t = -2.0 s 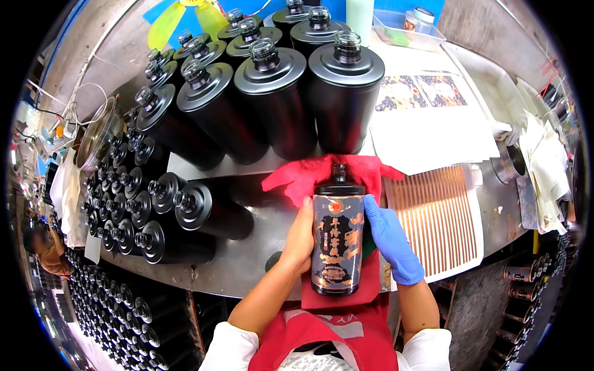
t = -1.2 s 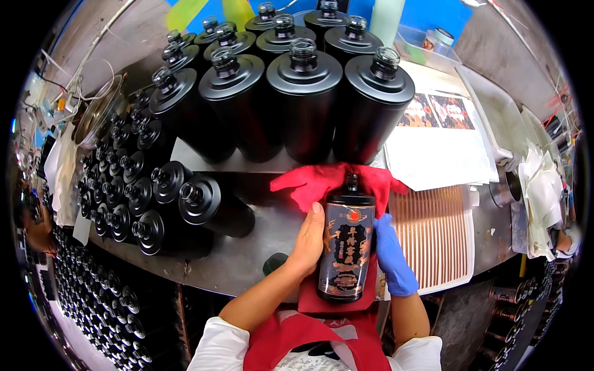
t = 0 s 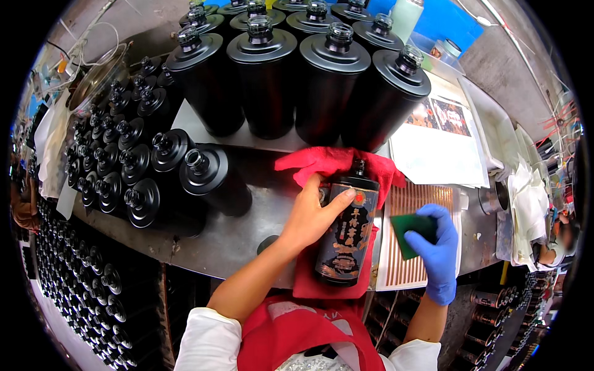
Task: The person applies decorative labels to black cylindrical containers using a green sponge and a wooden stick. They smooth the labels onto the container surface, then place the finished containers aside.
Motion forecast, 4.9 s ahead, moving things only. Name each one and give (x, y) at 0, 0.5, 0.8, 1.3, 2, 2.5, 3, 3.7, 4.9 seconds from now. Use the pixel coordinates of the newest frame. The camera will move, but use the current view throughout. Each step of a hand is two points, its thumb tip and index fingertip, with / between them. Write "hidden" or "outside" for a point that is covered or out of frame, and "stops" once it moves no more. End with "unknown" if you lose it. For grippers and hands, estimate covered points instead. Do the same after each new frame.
black bottle with decorative label: (347, 229) (347, 231) (348, 230) (348, 230) (348, 230) (348, 230) (339, 228) (325, 228) (331, 225)
green scraper pad: (411, 234) (367, 216) (360, 204) (364, 288) (400, 231) (401, 242) (372, 246) (381, 188) (387, 215)
green scraper pad: (267, 246) (267, 246) (267, 246) (273, 252) (301, 210) (299, 238) (301, 246) (269, 244) (269, 244)
left hand: (350, 191)/(337, 181) (339, 182)/(330, 183) (310, 219)/(306, 199) (278, 246)/(272, 233) (304, 197)/(294, 188) (295, 226)/(288, 219) (300, 237)/(293, 229) (304, 275)/(318, 259) (337, 290)/(349, 260)
right hand: (410, 235)/(420, 212) (367, 222)/(366, 201) (365, 205)/(360, 185) (356, 293)/(368, 282) (399, 224)/(406, 211) (404, 235)/(412, 222) (376, 238)/(385, 224) (378, 196)/(386, 188) (384, 220)/(389, 205)

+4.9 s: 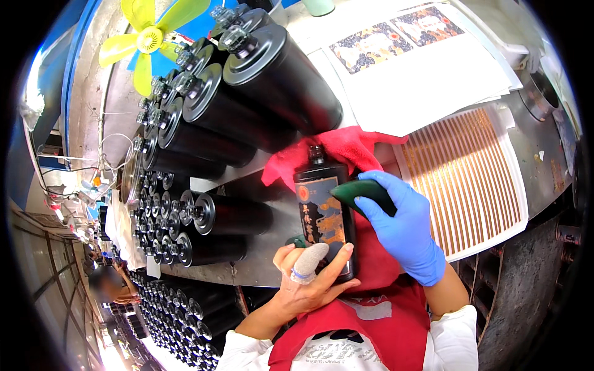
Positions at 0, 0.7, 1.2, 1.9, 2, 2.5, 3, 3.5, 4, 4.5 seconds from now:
black bottle with decorative label: (326, 219) (333, 216) (347, 212) (357, 210) (359, 211) (335, 217) (335, 219) (334, 219) (332, 220) (340, 220)
green scraper pad: (362, 195) (350, 183) (346, 284) (352, 252) (326, 290) (357, 149) (369, 185) (378, 189) (342, 183) (327, 183)
left hand: (352, 283)/(347, 252) (330, 264)/(328, 246) (346, 270)/(311, 244) (350, 273)/(308, 235) (346, 275)/(311, 235) (330, 228)/(280, 175) (324, 184)/(295, 147) (322, 187)/(291, 144) stops
right hand: (360, 202)/(361, 182) (352, 188)/(355, 163) (359, 292)/(343, 290) (353, 263)/(336, 258) (348, 300)/(324, 296) (354, 151)/(351, 121) (370, 193)/(366, 167) (379, 196)/(377, 169) (347, 189)/(338, 164) (333, 188)/(318, 168)

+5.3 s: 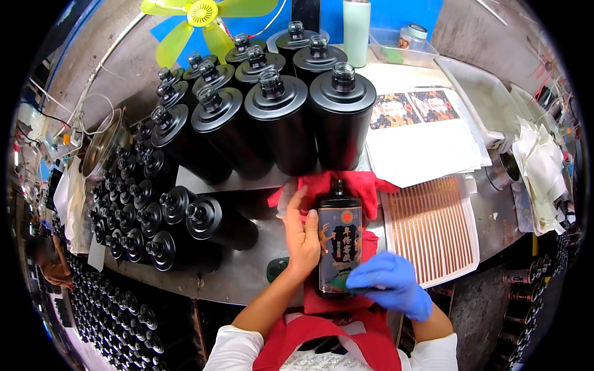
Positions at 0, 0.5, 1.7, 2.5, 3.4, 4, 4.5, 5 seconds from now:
green scraper pad: (347, 283) hidden (388, 326) (447, 332) (449, 229) (445, 229) (441, 228) (416, 234)
gold decal strip: hidden hidden (395, 283) (409, 310) (373, 205) (371, 207) (377, 210) (351, 207)
left hand: (311, 211)/(303, 191) (290, 280)/(278, 229) (335, 287)/(310, 243) (395, 312)/(396, 312) (319, 207)/(319, 204) (317, 203)/(312, 206) (315, 210)/(307, 212) (335, 311)/(310, 258)
right hand: (358, 280)/(354, 272) (351, 318)/(346, 307) (398, 298)/(399, 302) (420, 319)/(427, 303) (437, 196)/(440, 200) (433, 196)/(436, 199) (426, 196)/(430, 201) (399, 201)/(400, 206)

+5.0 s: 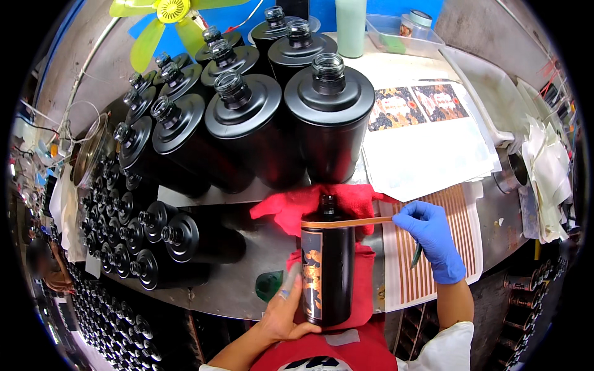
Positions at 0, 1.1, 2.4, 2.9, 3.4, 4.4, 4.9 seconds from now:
black bottle with decorative label: (327, 266) (340, 258) (330, 268) (328, 266) stops
green scraper pad: (417, 254) (431, 254) (380, 260) (401, 257) (365, 233) (373, 238) (366, 236)
gold decal strip: (345, 223) (359, 227) (326, 229) (333, 227) (319, 225) (326, 225) (325, 223)
left hand: (325, 331)/(299, 278) (352, 315)/(361, 289) (335, 336)/(321, 280) (318, 222)/(281, 185) (366, 309)/(312, 246) (334, 333)/(298, 289) (341, 325)/(318, 280)
right hand: (399, 217)/(401, 221) (411, 220)/(414, 223) (354, 222)/(360, 226) (407, 220)/(390, 227) (363, 224)/(370, 195) (374, 226)/(380, 208) (366, 226)/(374, 207)

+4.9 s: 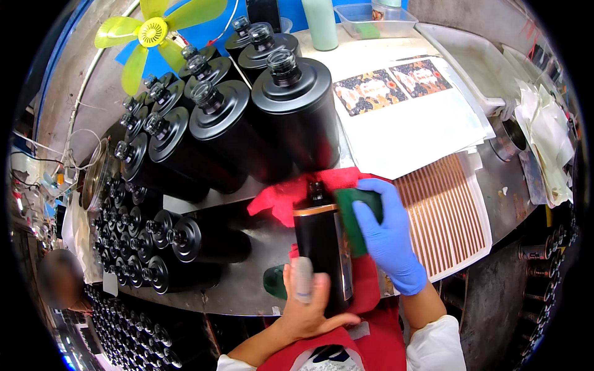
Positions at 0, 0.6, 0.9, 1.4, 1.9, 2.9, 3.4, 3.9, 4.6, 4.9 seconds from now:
green scraper pad: (358, 218) (430, 309) (396, 305) (421, 337) outside (452, 289) (457, 288) (451, 280) (419, 300) (407, 308)
gold decal strip: (316, 210) (314, 204) (320, 201) stops
gold decal strip: hidden hidden hidden (412, 272) (401, 347) (379, 290) (380, 292) (381, 283) (366, 292) (337, 306)
left hand: (349, 312)/(317, 267) (335, 294)/(301, 254) (341, 293)/(304, 259) (333, 290)/(302, 253) (395, 342)/(397, 326) (325, 306)/(319, 309) (323, 305)/(311, 300) (329, 310)/(303, 288) (350, 307)/(331, 269) (336, 311)/(289, 263)
right hand: (357, 207)/(363, 187) (440, 271)/(433, 281) (410, 273)/(413, 275) (425, 308)/(419, 301) (403, 357)/(405, 351) (442, 260)/(443, 264) (448, 261)/(449, 265) (433, 254)/(435, 257) (397, 279)/(401, 278) (373, 297)/(375, 295)

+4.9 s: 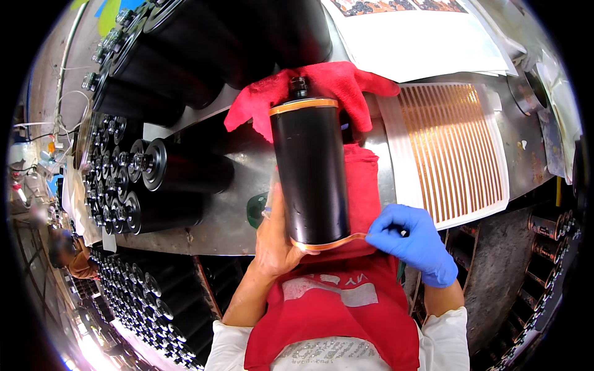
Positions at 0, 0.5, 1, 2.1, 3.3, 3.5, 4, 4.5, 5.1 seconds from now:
green scraper pad: (415, 257) (385, 272) (384, 271) (381, 272) (407, 222) (370, 258) (366, 256) (365, 252) (370, 247)
gold decal strip: (329, 245) (322, 247) (328, 246) (323, 241) (329, 243) (323, 241) (318, 243) stops
left hand: (328, 251)/(271, 186) (338, 257)/(284, 183) (344, 248)/(302, 183) (329, 240)/(287, 179) (347, 233)/(287, 174) (349, 242)/(287, 173) (329, 239)/(289, 182) (320, 234)/(274, 180) (325, 241)/(271, 184)
right hand: (374, 236)/(377, 234) (353, 242)/(358, 241) (353, 237)/(359, 235) (348, 235)/(354, 234) (420, 206)/(417, 190) (376, 250)/(382, 226) (365, 246)/(374, 224) (362, 243)/(373, 222) (369, 239)/(379, 220)

